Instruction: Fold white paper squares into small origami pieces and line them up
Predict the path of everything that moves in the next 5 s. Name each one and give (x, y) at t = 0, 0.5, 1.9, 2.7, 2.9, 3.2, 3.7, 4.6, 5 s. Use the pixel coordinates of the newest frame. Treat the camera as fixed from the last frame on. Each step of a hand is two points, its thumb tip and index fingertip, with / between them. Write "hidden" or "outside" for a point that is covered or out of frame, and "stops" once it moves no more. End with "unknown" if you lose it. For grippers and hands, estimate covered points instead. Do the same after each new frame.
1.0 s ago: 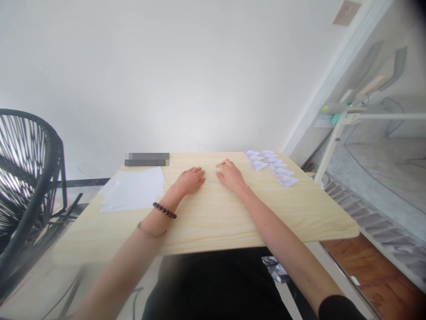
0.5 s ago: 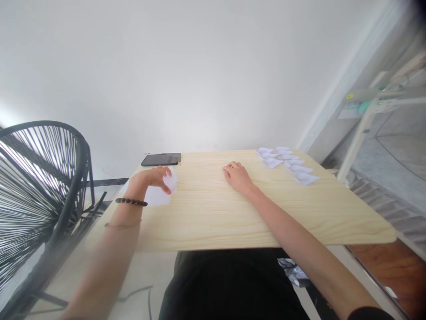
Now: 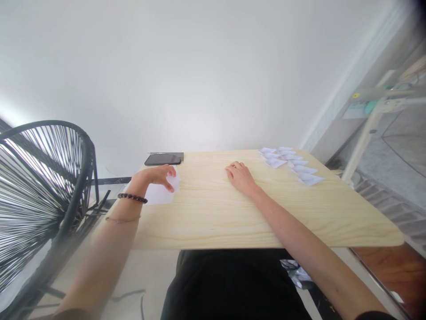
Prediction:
white paper sheet: (160, 191) (158, 190) (216, 170) (222, 165) (224, 164) (224, 171) (222, 171) (221, 174) (221, 174)
left hand: (172, 190)/(175, 177) (172, 186)/(174, 180) (212, 163)/(206, 156) (217, 168)/(217, 163) (219, 168)/(220, 164) (211, 156)/(219, 162) (219, 164)/(218, 164) stops
right hand: (229, 172)/(226, 172) (229, 172)/(226, 172) (226, 171)/(226, 175) (232, 167)/(227, 167) (235, 166)/(229, 161) (239, 168)/(229, 166) (230, 167)/(228, 165) stops

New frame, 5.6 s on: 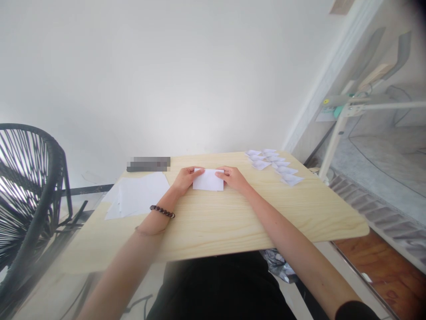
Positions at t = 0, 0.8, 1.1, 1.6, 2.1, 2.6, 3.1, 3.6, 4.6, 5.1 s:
white paper sheet: (208, 180) (210, 181) (212, 184) (211, 183) (210, 178) (214, 185) (214, 189) (224, 182) (226, 181) (212, 187)
left hand: (204, 171)/(206, 171) (206, 170)/(207, 171) (209, 172)/(210, 172) (207, 170)/(207, 172) (203, 168)/(204, 170) (210, 173)/(211, 174) (211, 177)/(210, 180) (207, 177)/(206, 178) (207, 175)/(208, 179) (210, 176)/(210, 179)
right hand: (217, 174)/(214, 172) (214, 173)/(214, 174) (213, 171)/(211, 174) (225, 174)/(224, 178) (229, 173)/(228, 177) (218, 175)/(216, 178) (217, 176)/(214, 179) (230, 170)/(227, 173) (230, 172)/(227, 175) (225, 177)/(223, 181)

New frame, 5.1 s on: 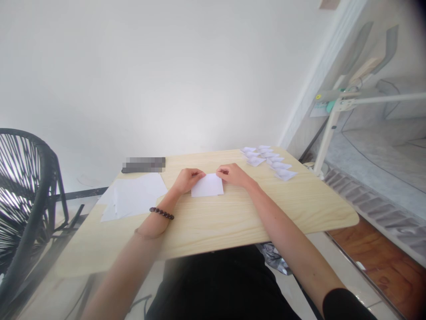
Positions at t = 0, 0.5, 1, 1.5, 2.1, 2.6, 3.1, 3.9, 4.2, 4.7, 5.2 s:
white paper sheet: (208, 185) (209, 186) (217, 182) (208, 185) (208, 181) (204, 181) (201, 186) (198, 184) (200, 185) (201, 187) (201, 188)
right hand: (220, 174)/(218, 178) (214, 173)/(213, 176) (222, 170)/(221, 173) (222, 174)/(219, 178) (215, 174)/(214, 174) (215, 177)/(206, 174) (213, 179)/(203, 177) (213, 177)/(202, 174) (210, 175)/(205, 172) (208, 177)/(208, 181) (208, 178)/(208, 181)

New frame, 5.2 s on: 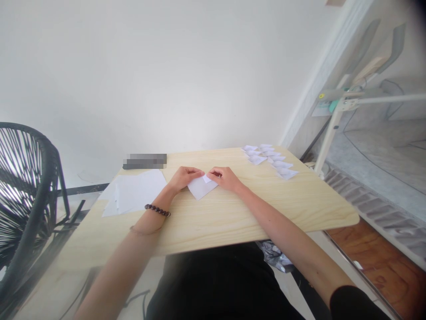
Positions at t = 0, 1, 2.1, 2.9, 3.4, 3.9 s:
white paper sheet: (202, 186) (203, 189) (204, 188) (213, 187) (204, 190) (203, 181)
right hand: (209, 176)/(209, 179) (210, 178)/(208, 181) (213, 177)/(214, 182) (217, 177)/(219, 181) (212, 178)/(213, 182) (211, 170)/(211, 174)

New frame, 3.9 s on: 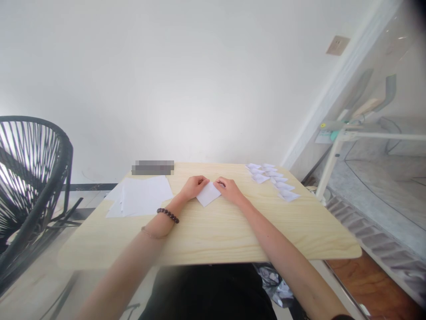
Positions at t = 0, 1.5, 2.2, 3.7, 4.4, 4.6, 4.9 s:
white paper sheet: (208, 193) (212, 178) (213, 178) (211, 178) (211, 172) stops
left hand: (210, 181)/(209, 186) (212, 169)/(211, 175) (212, 166)/(211, 174) (209, 169)/(208, 178) (207, 166)/(208, 169) (207, 166)/(207, 169) (206, 166)/(203, 165)
right hand: (216, 184)/(215, 187) (216, 167)/(217, 173) (218, 169)/(217, 174) (216, 168)/(215, 172) (214, 169)/(216, 158) (213, 172)/(216, 161) (209, 182)/(209, 173)

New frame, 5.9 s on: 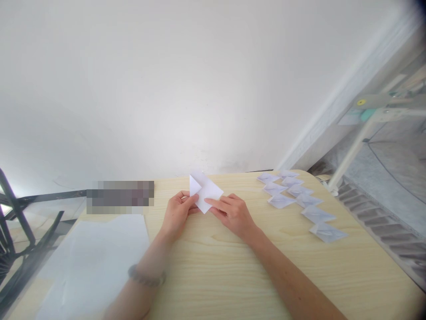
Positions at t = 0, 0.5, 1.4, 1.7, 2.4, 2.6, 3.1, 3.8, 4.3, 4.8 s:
white paper sheet: (204, 191) (206, 194) (211, 193) (214, 190) (213, 188) (213, 188) (213, 188) (210, 192) (208, 192) (212, 193)
left hand: (198, 196)/(195, 198) (205, 201)/(207, 196) (207, 201)/(198, 191) (211, 205)/(212, 200) (214, 206)/(211, 204) (214, 205)/(211, 204) (213, 203)/(204, 201) (217, 206)/(214, 200) (214, 205)/(213, 201) (217, 207)/(215, 203)
right hand: (213, 209)/(206, 201) (220, 201)/(215, 202) (220, 199)/(221, 200) (222, 197)/(225, 197) (224, 196)/(226, 197) (223, 196)/(226, 197) (222, 195)/(227, 197) (221, 197)/(227, 192) (217, 203)/(220, 203) (226, 192)/(224, 210)

